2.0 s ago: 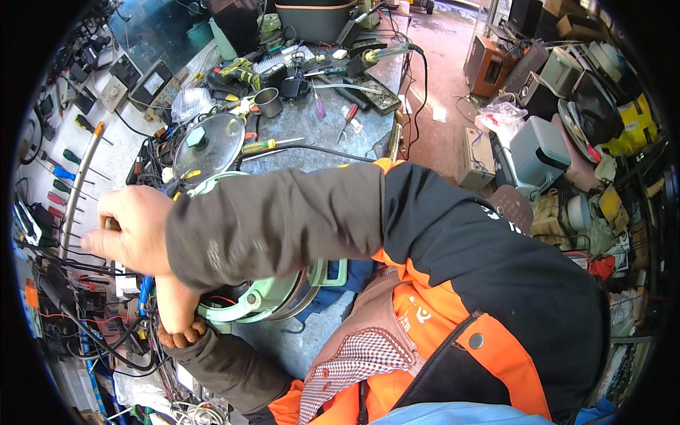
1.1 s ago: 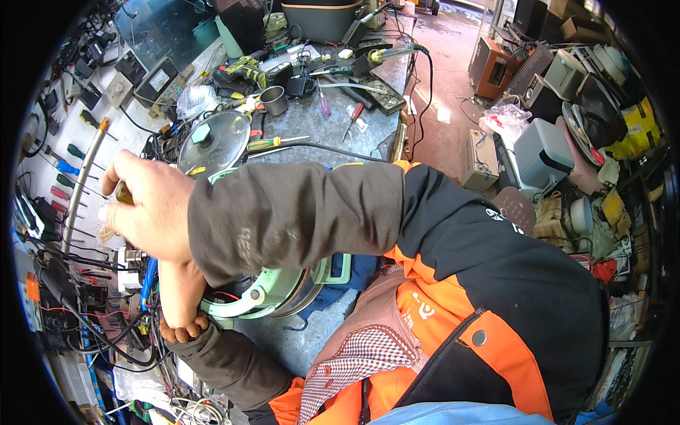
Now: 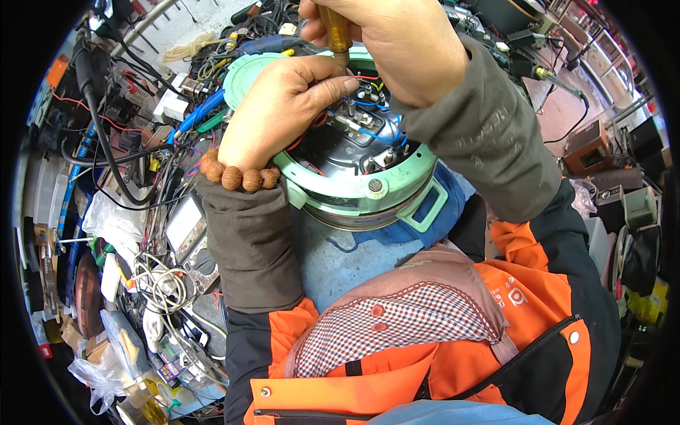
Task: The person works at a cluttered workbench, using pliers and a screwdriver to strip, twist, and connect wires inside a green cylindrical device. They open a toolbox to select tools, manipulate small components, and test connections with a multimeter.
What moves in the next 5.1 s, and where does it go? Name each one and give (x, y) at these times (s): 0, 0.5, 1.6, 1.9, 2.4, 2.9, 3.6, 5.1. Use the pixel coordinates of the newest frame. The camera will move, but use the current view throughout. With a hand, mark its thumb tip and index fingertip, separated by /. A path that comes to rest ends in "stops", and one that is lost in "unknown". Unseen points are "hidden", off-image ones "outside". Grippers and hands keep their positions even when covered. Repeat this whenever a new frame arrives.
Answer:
yellow-handled nut driver: (340, 48) (259, 17) (263, 49) (258, 48) (246, 62) (248, 55) (253, 64) (243, 66)
left hand: (355, 85)/(347, 82) (205, 33)/outside (257, 8)/outside (238, 12)/outside (215, 37)/(217, 21) (223, 47)/(215, 32) (222, 43)/outside (207, 78)/(203, 61)
right hand: outside (227, 69)/(236, 49) (290, 88)/(281, 74) (298, 91)/(289, 74) (303, 96)/(295, 91) (307, 97)/(299, 97) (307, 100)/(300, 98) (295, 87)/(279, 79)

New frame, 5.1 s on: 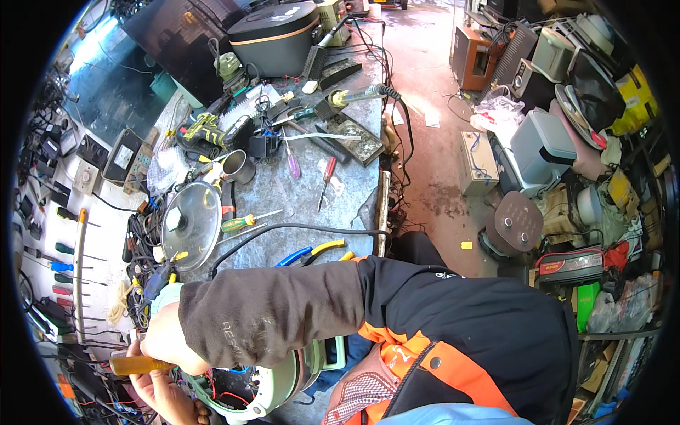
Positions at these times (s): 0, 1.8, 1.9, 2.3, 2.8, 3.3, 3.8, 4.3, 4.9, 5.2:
yellow-handled nut driver: (154, 364) (150, 290) (149, 282) (123, 268) (124, 265) (126, 286) stops
left hand: (148, 350)/(137, 334) (215, 346)/(210, 336) (221, 349)/(216, 339) (228, 350)/(226, 339) (232, 345)/(222, 348) (229, 350)/(218, 342) (228, 352)/(221, 342) (230, 349)/(219, 347) (226, 349)/(211, 344) (227, 350)/(211, 345)
right hand: (184, 353)/(175, 347) (151, 302)/(135, 285) (148, 291)/(134, 274) (150, 289)/(136, 269) (147, 290)/(134, 275) (150, 303)/(136, 289) stops

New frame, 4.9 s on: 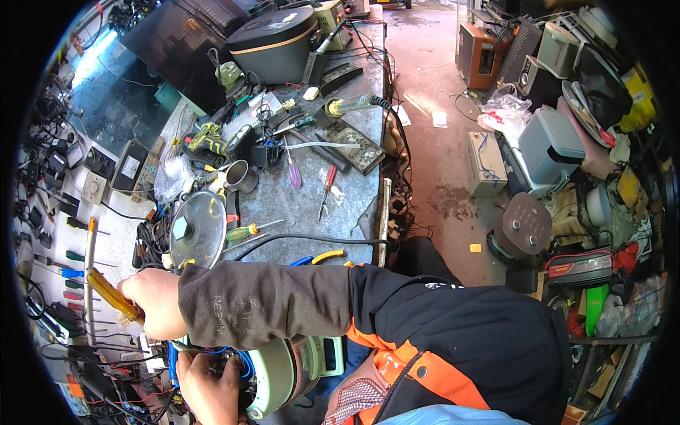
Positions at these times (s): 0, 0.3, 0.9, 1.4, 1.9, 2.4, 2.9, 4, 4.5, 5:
yellow-handled nut driver: (126, 307) (126, 307) (126, 306) (127, 307) (127, 307) (129, 292) (145, 293) (131, 289) stops
left hand: (227, 363)/(213, 359) (228, 363)/(213, 360) (230, 365)/(215, 364) (227, 363)/(216, 358) (231, 365)/(219, 361) (232, 360)/(217, 358) (235, 349)/(220, 343) (231, 355)/(219, 349) stops
right hand: (152, 322)/(136, 310) (149, 322)/(137, 312) (149, 320)/(137, 312) (149, 321)/(138, 311) (149, 320)/(138, 312) (153, 328)/(147, 307) (148, 303)/(126, 286) (148, 305)/(138, 295) (145, 306)/(139, 295) (140, 308)/(138, 295)

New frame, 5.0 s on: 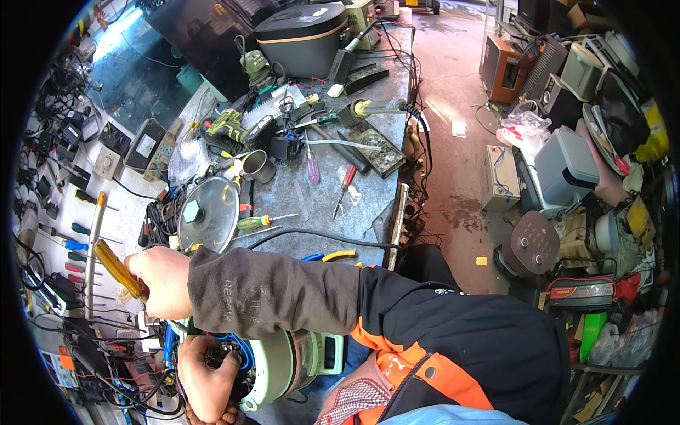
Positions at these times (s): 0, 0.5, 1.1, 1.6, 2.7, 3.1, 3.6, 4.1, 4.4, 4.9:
yellow-handled nut driver: (133, 284) (132, 284) (130, 289) (126, 288) (153, 282) (154, 283) (155, 296) (134, 274) (138, 270) (155, 263)
small metal thermostat switch: hidden hidden hidden hidden (212, 342) (158, 358) (146, 353) (150, 361) (152, 351) (164, 334)
left hand: (229, 358)/(216, 351) (230, 359)/(216, 350) (228, 360)/(213, 351) (222, 358)/(210, 350) (201, 342)/(201, 337) (146, 367)/(141, 359) (135, 363)/(129, 349) (143, 373)/(138, 357) (141, 355)/(140, 340) (150, 338)/(158, 329)
right hand: (143, 302)/(142, 288) (153, 303)/(140, 287) (145, 304)/(140, 292) (146, 306)/(144, 289) (147, 291)/(138, 272) (148, 290)/(138, 272) (139, 291)/(140, 272) (152, 294)/(141, 277) (155, 294)/(143, 275) (161, 282)/(147, 259)

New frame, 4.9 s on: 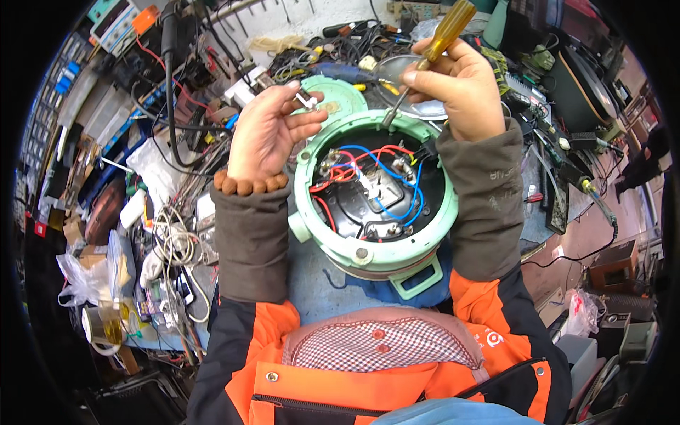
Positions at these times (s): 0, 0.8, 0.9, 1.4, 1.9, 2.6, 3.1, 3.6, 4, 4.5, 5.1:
yellow-handled nut driver: (427, 60) (433, 58) (434, 59) (455, 52) (516, 178) (490, 162) stops
small metal thermostat switch: (305, 99) (315, 96) (314, 94) (293, 90) (335, 114) (348, 130) (347, 128) (331, 116) (304, 95) (304, 178) (309, 271)
left hand: (289, 84)/(303, 89) (297, 80)/(310, 84) (294, 79)/(309, 83) (279, 78)/(291, 72) (328, 98)/(339, 90) (344, 116)/(349, 111) (343, 115)/(346, 108) (327, 103)/(331, 99) (300, 82)/(306, 78) (254, 256)/(253, 242) (279, 312)/(277, 302)
right hand: (408, 72)/(411, 46) (432, 57)/(424, 45) (434, 55)/(424, 46) (467, 38)/(456, 41) (514, 175)/(506, 167) (488, 172)/(489, 159) (515, 167)/(516, 158) (437, 263)/(439, 260) (428, 246)/(433, 245) (416, 252)/(419, 243) (449, 241)/(450, 236)

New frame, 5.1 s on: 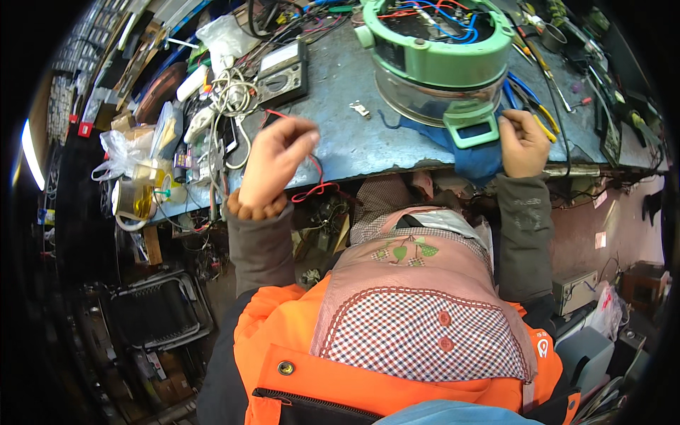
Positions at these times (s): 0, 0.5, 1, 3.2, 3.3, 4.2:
red and black multimeter test leads: (317, 183) (326, 184) (333, 174) (367, 161) (367, 161) (353, 142)
left hand: (319, 143)/(319, 136) (352, 192)/(348, 194) (402, 209)/(407, 191) (285, 79)/(274, 83) (285, 79)/(273, 83) (301, 125)/(298, 115)
right hand: (502, 119)/(502, 114) (406, 215)/(403, 208) (404, 209)/(395, 204) (382, 150)/(377, 124) (381, 149)/(376, 124) (400, 143)/(397, 137)

